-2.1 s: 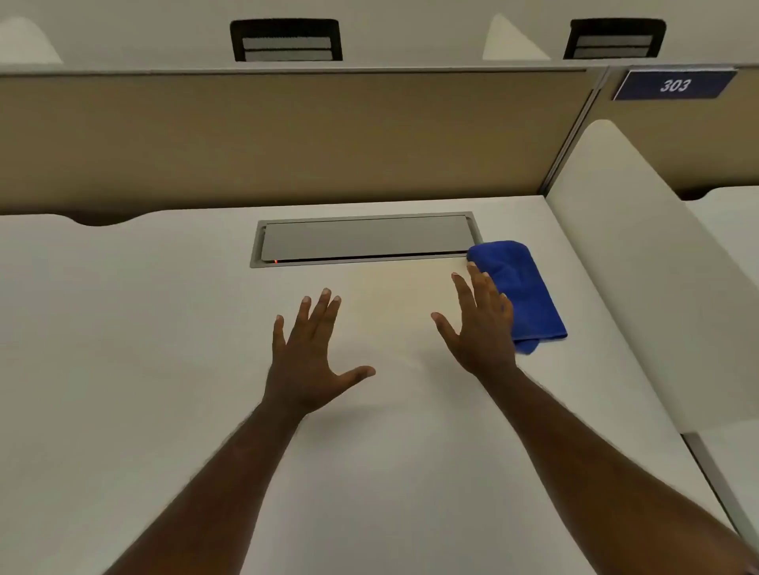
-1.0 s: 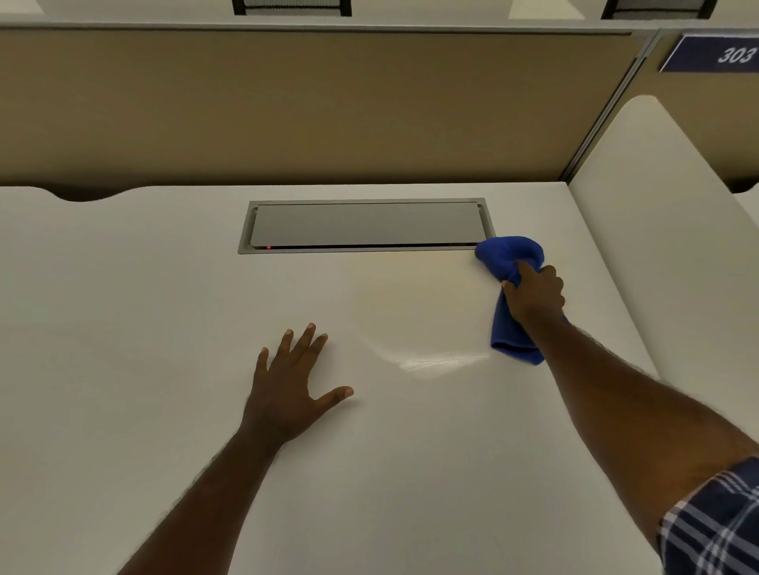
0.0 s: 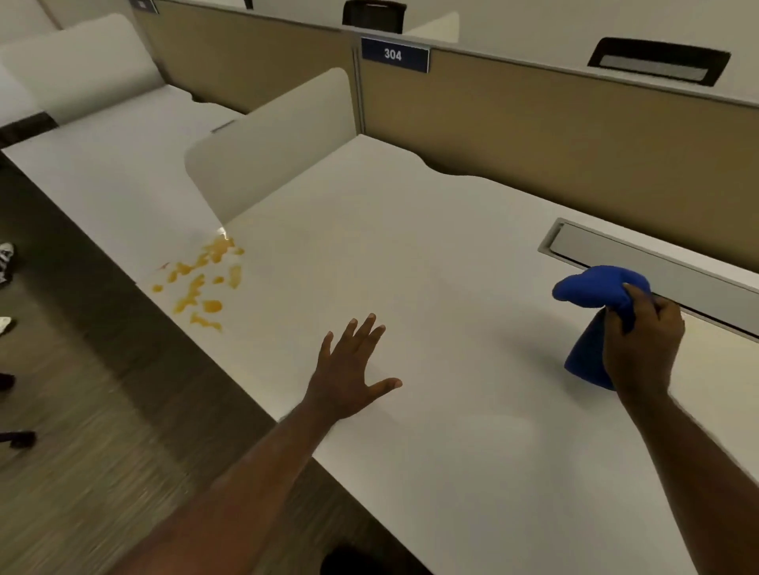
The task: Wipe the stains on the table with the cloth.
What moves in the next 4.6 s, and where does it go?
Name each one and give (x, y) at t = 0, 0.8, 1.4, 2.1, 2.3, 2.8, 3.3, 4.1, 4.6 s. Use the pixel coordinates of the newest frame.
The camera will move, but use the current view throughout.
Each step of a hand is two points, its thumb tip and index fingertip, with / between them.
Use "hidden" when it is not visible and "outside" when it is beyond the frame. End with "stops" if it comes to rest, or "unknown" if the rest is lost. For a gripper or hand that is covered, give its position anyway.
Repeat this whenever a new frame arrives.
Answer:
blue cloth: (602, 318) (274, 313) (213, 315) (226, 307) (220, 309) (235, 311) (246, 309) (219, 314) (251, 300)
left hand: (392, 378)/(373, 325) (233, 384)/(210, 345) (224, 377)/(184, 345) (224, 375)/(179, 341) (226, 375)/(183, 341) (231, 374)/(187, 339) (232, 374)/(187, 338) (231, 373)/(183, 338) (226, 372)/(188, 334)
right hand: (605, 315)/(623, 290) (298, 313)/(302, 288) (226, 330)/(235, 317) (231, 315)/(227, 289) (226, 322)/(221, 296) (243, 323)/(237, 297) (247, 324)/(242, 299) (222, 332)/(215, 309) (254, 301)/(256, 278)

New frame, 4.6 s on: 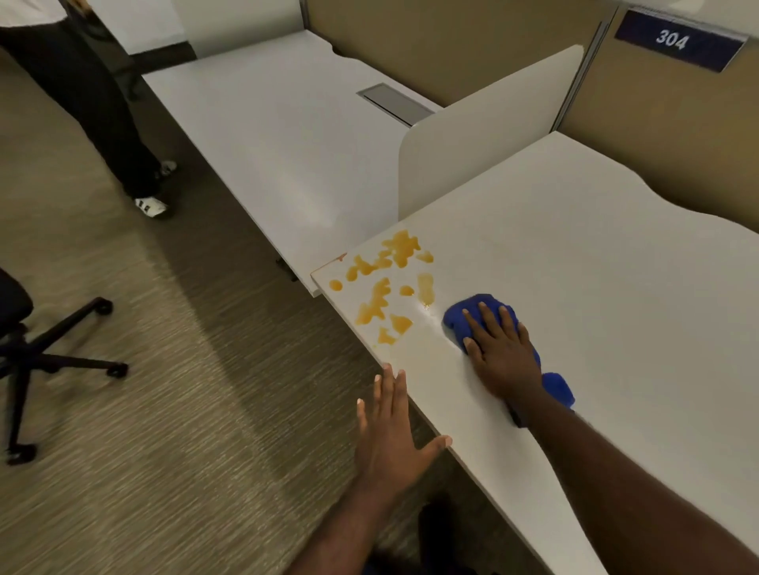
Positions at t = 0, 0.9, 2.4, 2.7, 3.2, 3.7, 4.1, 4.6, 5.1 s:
blue cloth: (500, 351) (478, 293) (460, 260) (439, 262) (428, 267) (406, 265) (426, 266) (430, 294) (431, 313)
right hand: (467, 336)/(468, 305) (450, 285)/(448, 260) (431, 250)/(434, 228) (412, 260)/(410, 237) (404, 261)/(400, 239) (379, 263)/(375, 240) (396, 260)/(395, 238) (400, 297)/(394, 270) (402, 320)/(391, 293)

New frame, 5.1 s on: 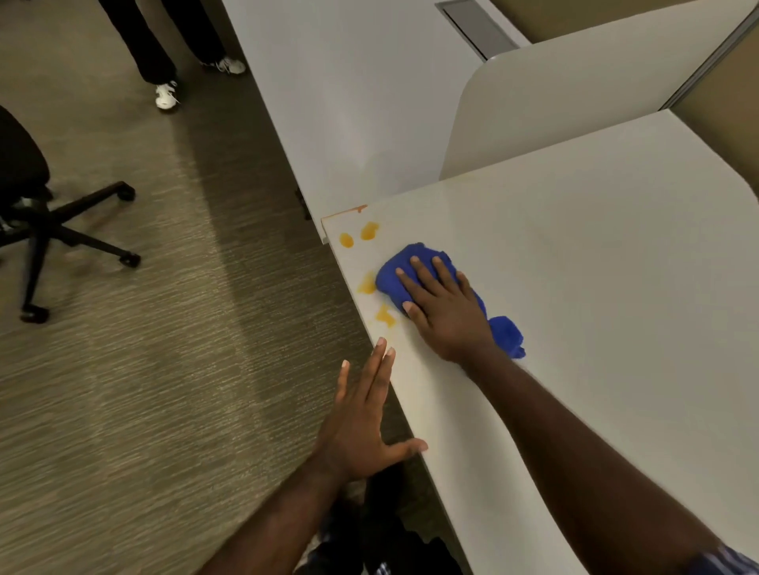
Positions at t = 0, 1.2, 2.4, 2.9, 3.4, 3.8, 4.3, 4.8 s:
blue cloth: (445, 302) (405, 348) (400, 344) (388, 337) (383, 327) (375, 305) (366, 286) (362, 274)
left hand: (431, 440)/(390, 346) (407, 328)/(374, 289) (387, 314)/(342, 290) (381, 305)/(340, 281) (376, 300)/(337, 275) (367, 279)/(330, 252) (357, 261)/(326, 235) (352, 248)/(321, 221)
right hand: (410, 303)/(406, 267) (447, 288)/(447, 259) (462, 287)/(466, 277) (461, 288)/(468, 278) (457, 287)/(463, 272) stops

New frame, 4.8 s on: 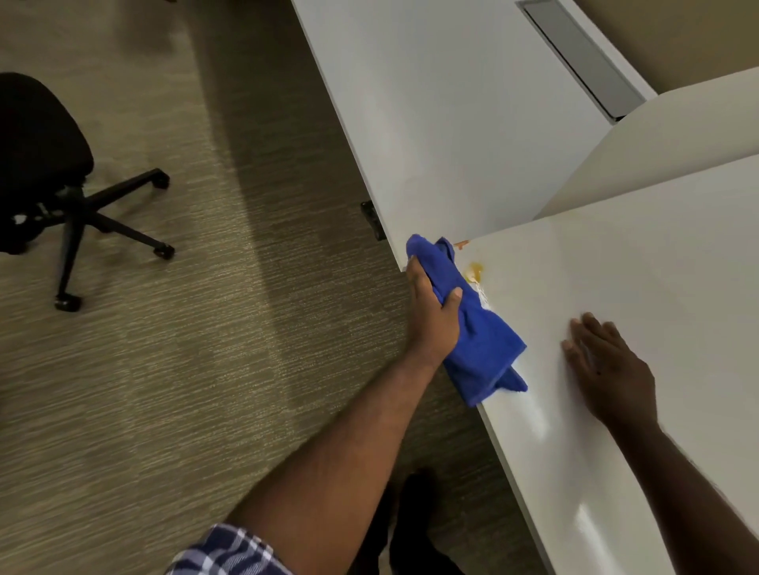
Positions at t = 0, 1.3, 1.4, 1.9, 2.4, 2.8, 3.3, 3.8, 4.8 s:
blue cloth: (465, 321) (516, 381) (516, 377) (519, 350) (516, 322) (502, 311) (479, 306) (466, 317) (474, 331)
left hand: (456, 292)/(418, 257) (465, 343)/(471, 305) (440, 340)/(440, 303) (428, 336)/(416, 302) (455, 335)/(430, 292) (457, 334)/(432, 291) (435, 328)/(402, 295) (401, 295)/(376, 266) (475, 306)/(433, 266)
right hand: (572, 346)/(578, 323) (496, 332)/(508, 296) (482, 332)/(497, 295) (488, 308)/(498, 273) (485, 279)/(491, 246) (465, 273)/(466, 239) (431, 260)/(430, 244) (420, 299)/(411, 266) (546, 324)/(565, 282)

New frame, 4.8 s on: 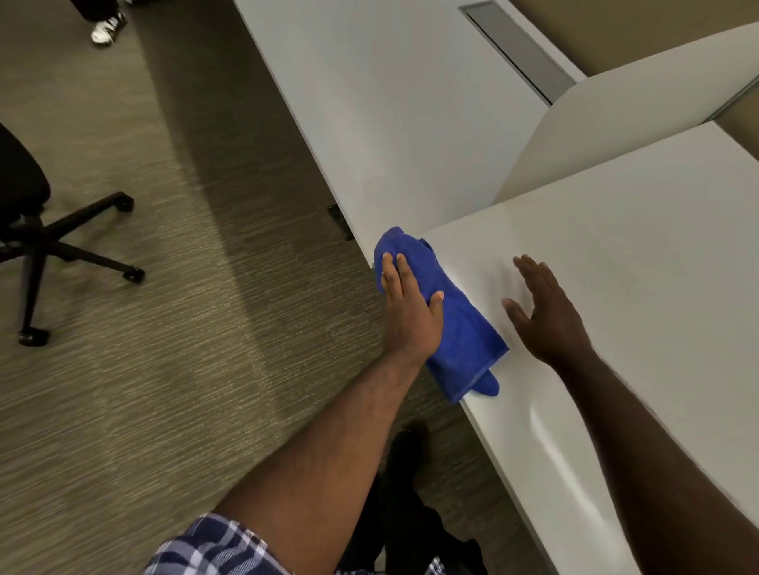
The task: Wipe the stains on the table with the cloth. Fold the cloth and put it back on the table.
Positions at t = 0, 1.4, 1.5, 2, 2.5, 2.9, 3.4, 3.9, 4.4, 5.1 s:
blue cloth: (441, 314) (535, 530) (564, 556) outside outside outside outside hidden hidden outside
left hand: (439, 291)/(397, 256) (512, 509)/(520, 472) (548, 541)/(566, 505) outside outside outside outside unknown
right hand: (507, 301)/(520, 259) (621, 505)/(646, 452) (656, 542)/(683, 487) outside outside outside unknown

